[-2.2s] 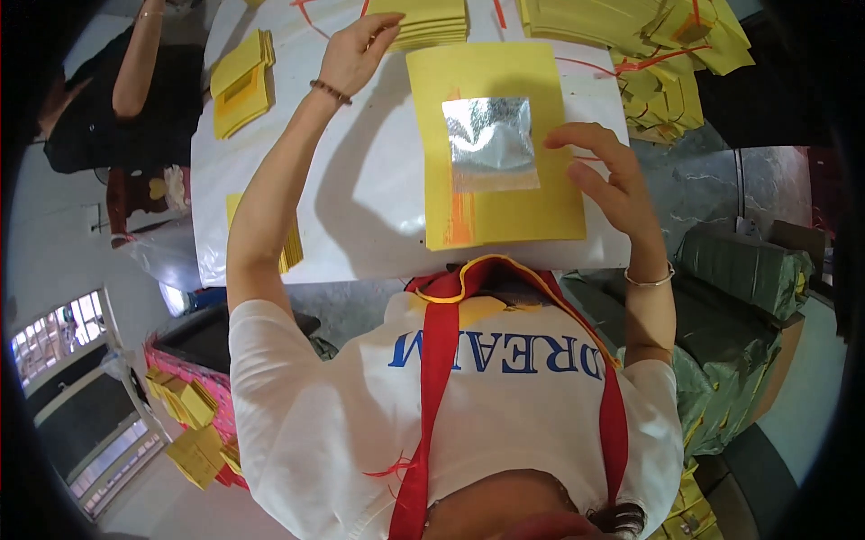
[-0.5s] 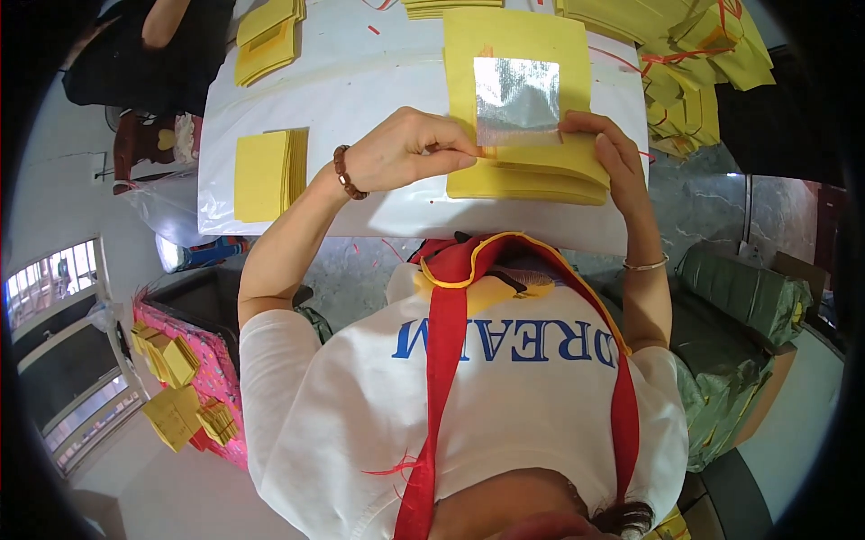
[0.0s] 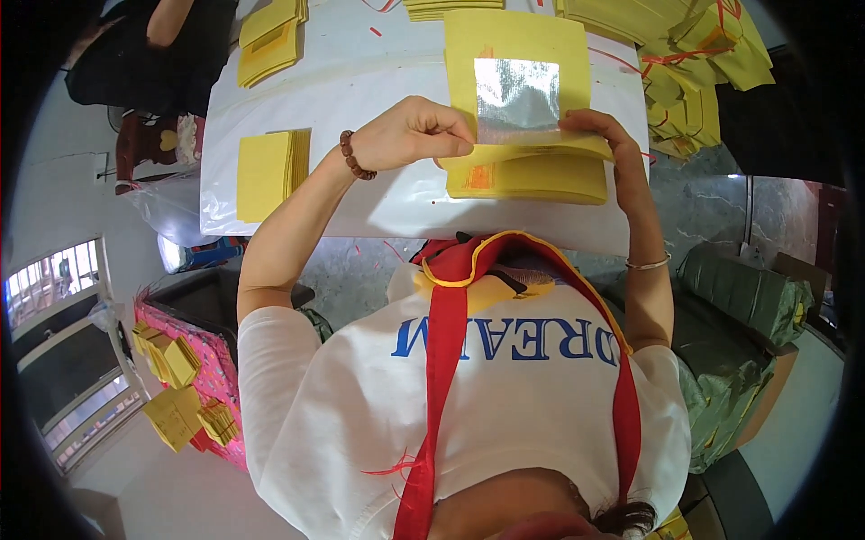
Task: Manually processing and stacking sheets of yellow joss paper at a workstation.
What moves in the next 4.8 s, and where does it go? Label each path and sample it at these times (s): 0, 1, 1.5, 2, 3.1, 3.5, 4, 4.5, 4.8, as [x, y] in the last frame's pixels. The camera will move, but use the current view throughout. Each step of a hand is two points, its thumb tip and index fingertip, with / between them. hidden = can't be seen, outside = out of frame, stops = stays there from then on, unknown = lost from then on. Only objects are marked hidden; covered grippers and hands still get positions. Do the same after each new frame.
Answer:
batch of yellow joss paper with silver foil: [518, 100] [518, 101] [520, 112] [530, 89] [533, 131] [517, 149] [530, 140] [532, 121] [528, 122]
left hand: [462, 152]/[466, 155] [465, 132]/[482, 119] [468, 140]/[478, 127] [465, 103]/[470, 108] [475, 181]/[492, 154] [456, 199]/[478, 181] [489, 173]/[499, 142] [472, 121]/[466, 78] [462, 124]/[453, 70]
right hand: [604, 135]/[572, 119] [578, 156]/[563, 130] [580, 153]/[569, 130] [580, 128]/[570, 110] [550, 218]/[531, 175] [544, 229]/[524, 192] [573, 186]/[567, 162] [585, 184]/[581, 153] [584, 176]/[578, 147]

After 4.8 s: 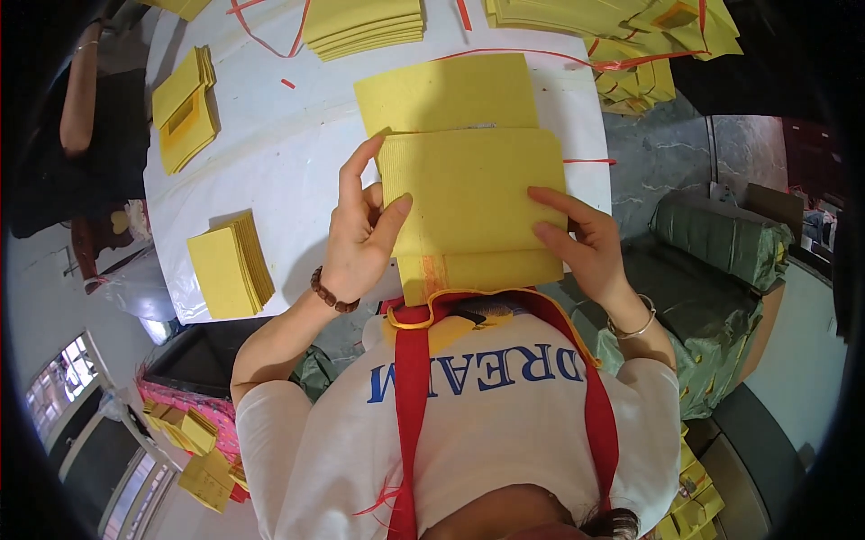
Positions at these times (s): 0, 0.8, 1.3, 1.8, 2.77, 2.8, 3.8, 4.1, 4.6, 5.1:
batch of yellow joss paper with silver foil: [472, 190] [476, 192] [471, 192] [468, 189] outside outside [362, 0] outside outside hidden
left hand: [400, 205]/[377, 142] [483, 231]/[513, 179] [483, 235]/[501, 182] [482, 238]/[501, 199] [367, 22]/outside [366, 20]/outside [379, 36]/outside [372, 36]/[373, 0] [430, 292]/[448, 239] [424, 275]/[426, 264]
right hand: [539, 231]/[530, 195] [536, 221]/[522, 187] [524, 272]/[510, 240] [554, 258]/[560, 185] [524, 282]/[524, 219] [524, 282]/[523, 219] [543, 272]/[526, 213] [542, 276]/[522, 220] [535, 257]/[514, 213] [530, 255]/[512, 211]

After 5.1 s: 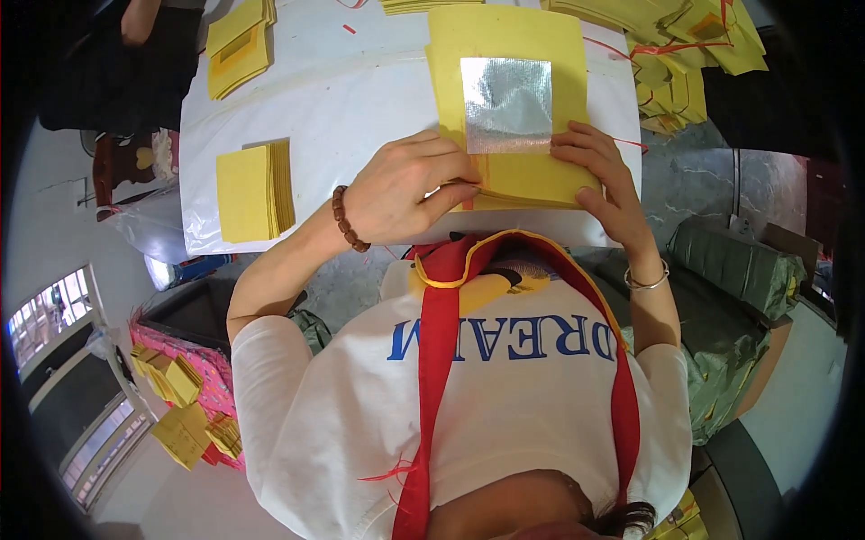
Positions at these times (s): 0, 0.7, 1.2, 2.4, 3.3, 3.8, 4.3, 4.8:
left hand: [466, 192]/[470, 181] [452, 170]/[451, 168] [451, 156]/[452, 163] [469, 206]/[483, 174] [463, 206]/[482, 166] [460, 203]/[482, 163] [460, 201]/[482, 165] [461, 186]/[483, 175]
right hand: [571, 194]/[556, 152] [576, 196]/[574, 125] [586, 192]/[577, 118] [587, 189]/[576, 121] [589, 196]/[578, 122] [589, 195]/[578, 122] [590, 198]/[579, 121] [576, 168]/[570, 129]

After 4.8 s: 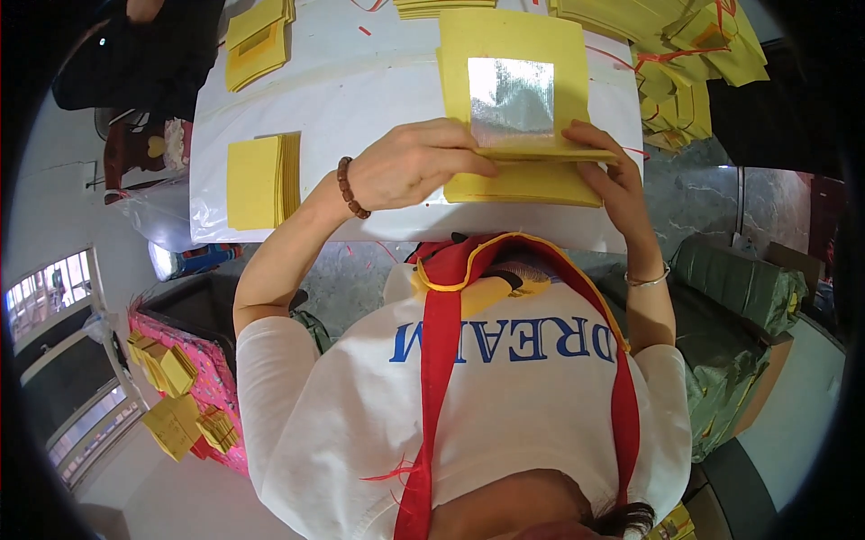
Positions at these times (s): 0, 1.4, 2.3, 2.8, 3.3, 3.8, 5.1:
left hand: [464, 177]/[486, 168] [459, 200]/[486, 165] [465, 175]/[478, 164] [455, 176]/[461, 172] [452, 173]/[455, 170] [459, 178]/[458, 170] [459, 179]/[462, 174]
right hand: [577, 167]/[572, 130] [581, 169]/[571, 136] [571, 197]/[586, 111] [576, 195]/[586, 111] [572, 198]/[585, 111] [573, 185]/[583, 112] [572, 190]/[582, 112]

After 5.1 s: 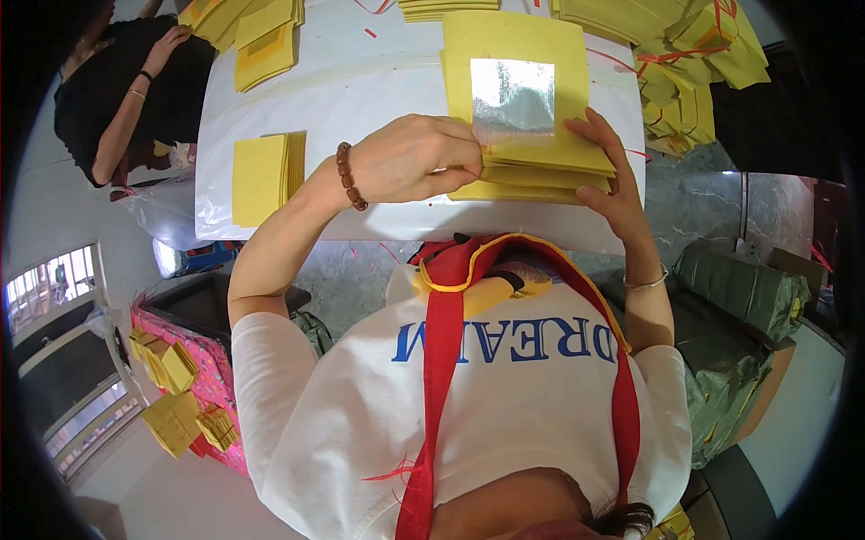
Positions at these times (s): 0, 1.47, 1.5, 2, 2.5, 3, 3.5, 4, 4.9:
batch of yellow joss paper with silver foil: [515, 103] [515, 101] [515, 101] [514, 101] [514, 97] [516, 98] [514, 103] [517, 155] [520, 116]
left hand: [462, 178]/[465, 173] [460, 172]/[458, 167] [460, 172]/[458, 167] [459, 170]/[457, 165] [456, 163]/[457, 157] [479, 158]/[497, 127] [454, 139]/[481, 111] [452, 185]/[475, 166] [460, 127]/[467, 111]
right hand: [574, 190]/[583, 113] [505, 209]/[499, 180] [503, 208]/[497, 179] [505, 211]/[497, 184] [561, 169]/[597, 108] [566, 147]/[570, 125] [564, 156]/[561, 135] [575, 205]/[561, 178] [579, 157]/[584, 122]

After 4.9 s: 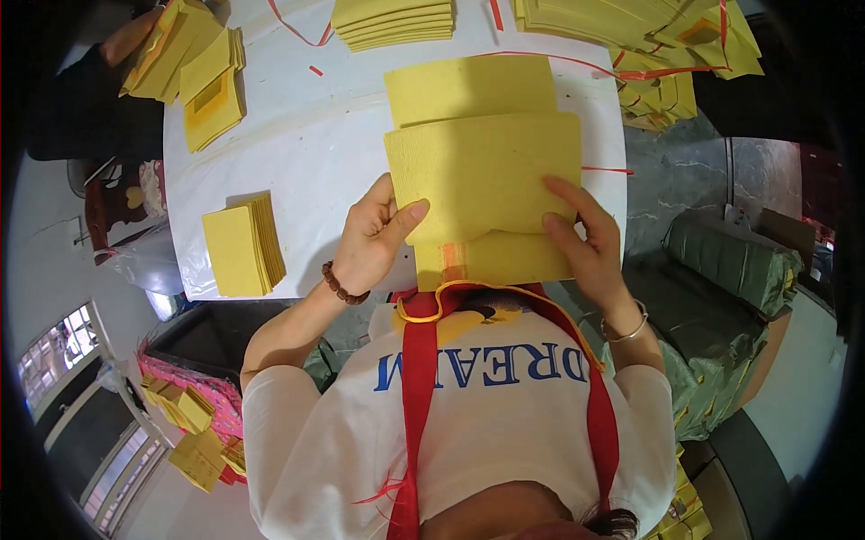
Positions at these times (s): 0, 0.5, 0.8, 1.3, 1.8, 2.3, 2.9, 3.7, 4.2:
left hand: [420, 201]/[426, 173] [423, 191]/[403, 145] [427, 194]/[406, 143] [422, 205]/[388, 146] [418, 204]/[386, 142] [406, 187]/[393, 137] [499, 210]/[514, 156] [471, 209]/[499, 173] [477, 240]/[505, 197]
right hand: [552, 216]/[558, 173] [545, 208]/[538, 162] [535, 219]/[529, 162] [532, 222]/[525, 176] [538, 205]/[539, 172] [533, 201]/[533, 167] [540, 207]/[544, 171] [500, 284]/[502, 229] [552, 278]/[550, 201]

